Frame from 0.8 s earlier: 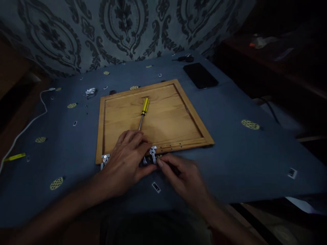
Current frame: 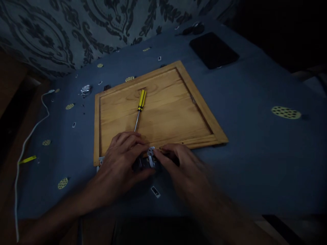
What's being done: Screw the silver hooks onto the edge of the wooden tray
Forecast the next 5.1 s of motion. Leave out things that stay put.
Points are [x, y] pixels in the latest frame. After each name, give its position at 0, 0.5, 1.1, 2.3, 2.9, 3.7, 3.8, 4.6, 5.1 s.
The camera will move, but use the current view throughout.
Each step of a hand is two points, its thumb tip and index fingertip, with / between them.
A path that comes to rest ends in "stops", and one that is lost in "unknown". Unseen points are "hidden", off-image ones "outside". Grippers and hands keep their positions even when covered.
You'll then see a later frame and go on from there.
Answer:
left hand: [153, 166]/[151, 150] [155, 167]/[151, 152] [144, 159]/[143, 144] [151, 169]/[145, 152] [153, 168]/[147, 151] [155, 172]/[145, 152] [156, 172]/[147, 153] [155, 169]/[149, 152] [155, 169]/[150, 154]
right hand: [162, 161]/[153, 150] [164, 162]/[150, 153] [170, 162]/[152, 155] [166, 160]/[152, 155] [167, 160]/[153, 154] stops

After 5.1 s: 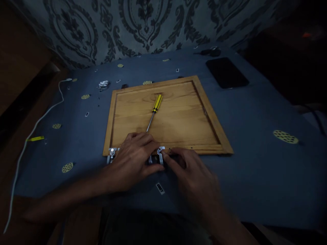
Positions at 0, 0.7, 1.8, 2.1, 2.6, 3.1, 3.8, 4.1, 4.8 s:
right hand: [177, 161]/[161, 153] [185, 162]/[168, 155] [178, 166]/[165, 155] [174, 165]/[161, 155] [171, 163]/[160, 157] [173, 164]/[159, 154] [174, 163]/[160, 154] stops

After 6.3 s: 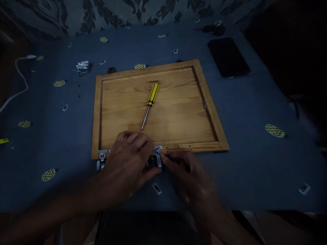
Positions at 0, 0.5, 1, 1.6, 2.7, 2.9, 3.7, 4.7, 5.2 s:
left hand: [157, 168]/[154, 151] [165, 170]/[151, 151] [166, 167]/[158, 149] [163, 164]/[152, 153] [156, 162]/[152, 152] [155, 163]/[151, 153] [159, 166]/[157, 148] stops

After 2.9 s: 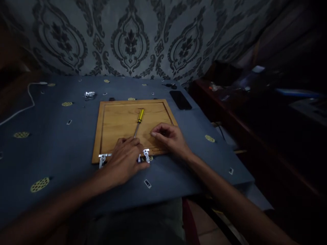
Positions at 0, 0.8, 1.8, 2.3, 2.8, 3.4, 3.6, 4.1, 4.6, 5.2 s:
right hand: [149, 131]/[152, 133] [150, 149]/[142, 139] [149, 151]/[143, 143] [149, 150]/[146, 151] stops

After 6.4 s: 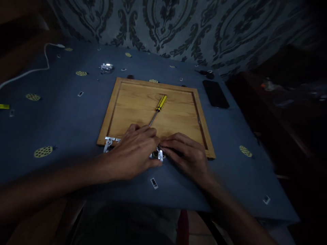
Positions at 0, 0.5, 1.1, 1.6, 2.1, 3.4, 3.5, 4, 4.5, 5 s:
yellow and black screwdriver: [159, 108] [159, 108] [159, 108] [159, 108] [159, 108] [160, 109] [163, 108] [212, 122] [197, 127] [192, 130]
right hand: [161, 147]/[157, 147] [163, 147]/[159, 144] [162, 147]/[157, 146] [166, 144]/[162, 142] [162, 147]/[157, 145] [155, 103]/[159, 107] [160, 100]/[164, 107] [216, 119]/[205, 119] [192, 128]/[192, 129] [188, 129]/[187, 131]

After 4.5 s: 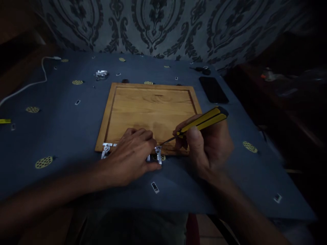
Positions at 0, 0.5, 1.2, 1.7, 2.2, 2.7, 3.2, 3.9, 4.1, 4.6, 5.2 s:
yellow and black screwdriver: [190, 128] [185, 131] [183, 134] [181, 132] [180, 136] [175, 132] [178, 131] [172, 131] [173, 132] [175, 131] [200, 125]
left hand: [159, 166]/[153, 153] [159, 165]/[152, 154] [158, 166]/[153, 153] [158, 165]/[157, 152] [158, 166]/[156, 152] [159, 166]/[155, 153] [158, 165]/[156, 151] [159, 163]/[157, 150] [159, 163]/[158, 149] [158, 164]/[156, 150] [159, 165]/[154, 152]
right hand: [186, 129]/[186, 130] [181, 130]/[182, 132] [174, 132]/[176, 132] [168, 136]/[166, 128] [166, 142]/[169, 136] [169, 136]/[164, 128] [170, 138]/[164, 124] [167, 136]/[156, 126] [164, 138]/[167, 129] [170, 136]/[164, 126] [188, 125]/[192, 128]

